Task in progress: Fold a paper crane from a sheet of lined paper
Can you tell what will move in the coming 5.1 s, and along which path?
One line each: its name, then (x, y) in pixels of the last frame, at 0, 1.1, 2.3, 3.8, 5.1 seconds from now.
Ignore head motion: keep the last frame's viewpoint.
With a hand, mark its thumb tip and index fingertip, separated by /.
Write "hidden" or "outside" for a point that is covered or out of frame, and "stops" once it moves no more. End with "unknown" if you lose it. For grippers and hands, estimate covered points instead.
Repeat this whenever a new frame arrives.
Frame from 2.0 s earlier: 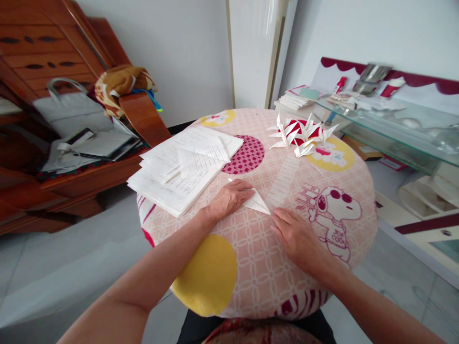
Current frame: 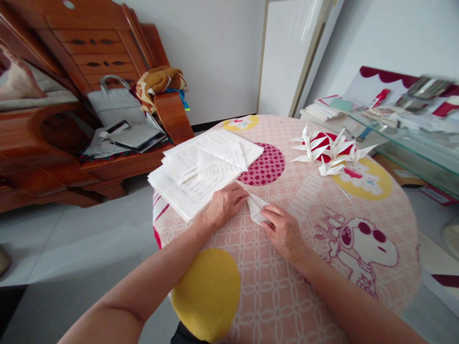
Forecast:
left hand: (246, 197)/(249, 197) (244, 192)/(244, 196) (264, 228)/(266, 205) (242, 186)/(246, 178) (249, 192)/(248, 187)
right hand: (266, 220)/(257, 217) (265, 221)/(258, 221) (265, 221)/(265, 233) (259, 220)/(254, 220) (259, 221)/(254, 220)

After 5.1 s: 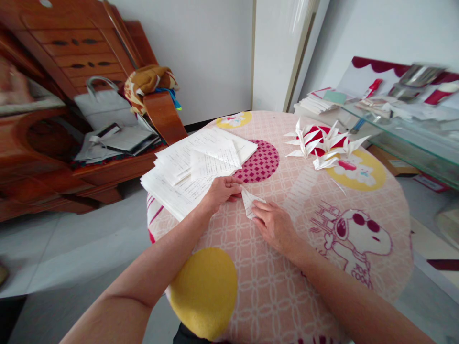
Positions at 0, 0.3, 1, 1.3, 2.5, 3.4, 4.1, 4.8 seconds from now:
folded white lined paper: (251, 203) (251, 203) (250, 202) (252, 203) (250, 203) (252, 198) (264, 210) (275, 214)
left hand: (244, 189)/(243, 185) (242, 189)/(243, 183) (238, 188)/(242, 177) (247, 211)/(253, 195) (244, 189)/(241, 194) (243, 177)/(241, 188) (253, 198)/(258, 198) (262, 211)/(270, 205)
right hand: (255, 218)/(250, 218) (255, 218)/(250, 217) (255, 218)/(250, 219) (254, 217)/(251, 220) (256, 218)/(249, 217) (263, 213)/(255, 212) (272, 207)/(267, 204) (292, 210)/(288, 213)

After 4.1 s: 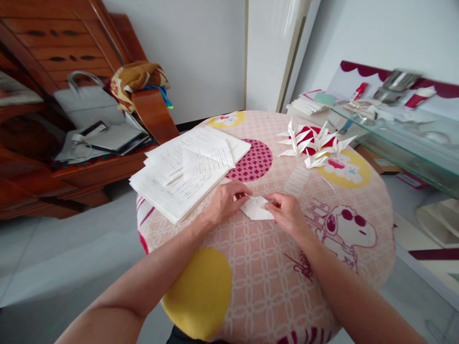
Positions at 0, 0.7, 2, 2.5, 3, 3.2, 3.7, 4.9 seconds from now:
folded white lined paper: (257, 208) (268, 212) (268, 211) (266, 212) (265, 211) (263, 210) (262, 209) (256, 206)
left hand: (247, 197)/(252, 196) (256, 210)/(263, 203) (259, 219)/(267, 202) (253, 208)/(261, 202) (253, 209)/(257, 205) (252, 210)/(258, 204) (252, 212)/(256, 207) (261, 193)/(255, 200)
right hand: (266, 205)/(261, 202) (285, 208)/(281, 211) (288, 214)/(290, 219) (278, 209)/(273, 211) (266, 213)/(262, 206) (262, 214)/(260, 204) (258, 215)/(259, 207) (258, 211)/(261, 209)

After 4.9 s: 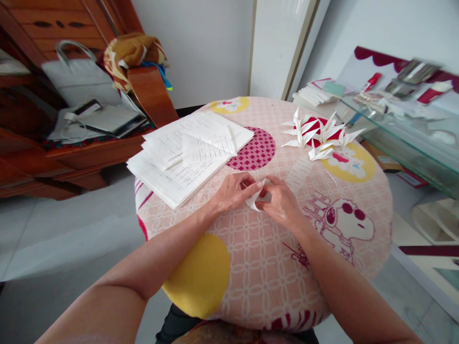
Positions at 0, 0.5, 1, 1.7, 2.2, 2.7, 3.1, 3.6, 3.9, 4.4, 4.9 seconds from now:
folded white lined paper: (256, 196) (257, 191) (255, 191) (253, 193) (256, 196) (253, 197) (253, 198) (257, 201) (259, 202) (265, 203) (267, 204)
left hand: (263, 183)/(255, 190) (254, 189)/(256, 184) (249, 187)/(253, 182) (244, 180)/(247, 174) (254, 181)/(253, 187) (246, 191)/(246, 191) (247, 191)/(248, 188) (249, 196)/(263, 190) (246, 195)/(262, 191) (256, 199)/(265, 196) (260, 201)/(265, 199)
right hand: (258, 201)/(261, 199) (260, 200)/(262, 196) (263, 194)/(258, 196) (260, 205)/(253, 196) (262, 207)/(255, 207) (263, 205)/(254, 198) (263, 206)/(252, 195) (267, 205)/(256, 199) (273, 206)/(263, 204) (282, 210)/(274, 210) (282, 211)/(275, 216)

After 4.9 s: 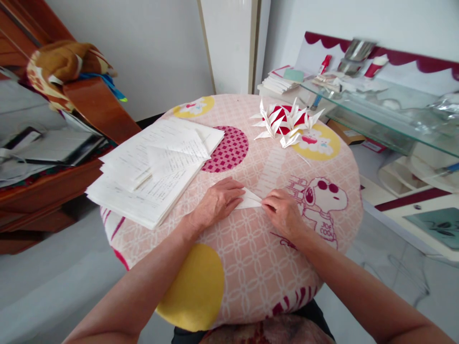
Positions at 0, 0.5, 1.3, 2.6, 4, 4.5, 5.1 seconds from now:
folded white lined paper: (250, 200) (251, 199) (230, 194) (231, 196) stops
left hand: (242, 198)/(247, 195) (241, 198)/(247, 197) (219, 183)/(218, 182) (216, 188)/(216, 190) stops
right hand: (265, 202)/(260, 209) (265, 202)/(256, 204) (243, 223)/(239, 195) (242, 220)/(241, 194) (243, 219)/(239, 198) (243, 221)/(236, 203) (247, 218)/(239, 209)

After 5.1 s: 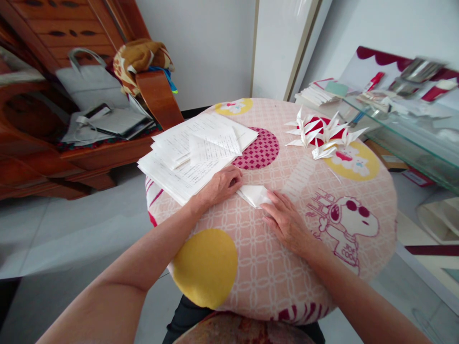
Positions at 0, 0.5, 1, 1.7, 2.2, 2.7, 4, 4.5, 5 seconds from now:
left hand: (241, 182)/(239, 186) (241, 182)/(238, 186) (242, 186)/(240, 185) (250, 183)/(249, 178) (249, 195)/(257, 171) (247, 194)/(246, 157) (251, 201)/(253, 201) (248, 198)/(255, 198) (249, 200)/(250, 201)
right hand: (267, 218)/(259, 207) (267, 216)/(260, 208) (262, 209)/(261, 214) (263, 206)/(257, 206) (261, 205)/(255, 199) (262, 206)/(251, 199) (269, 206)/(260, 206) (265, 205)/(256, 201) (265, 206)/(258, 208)

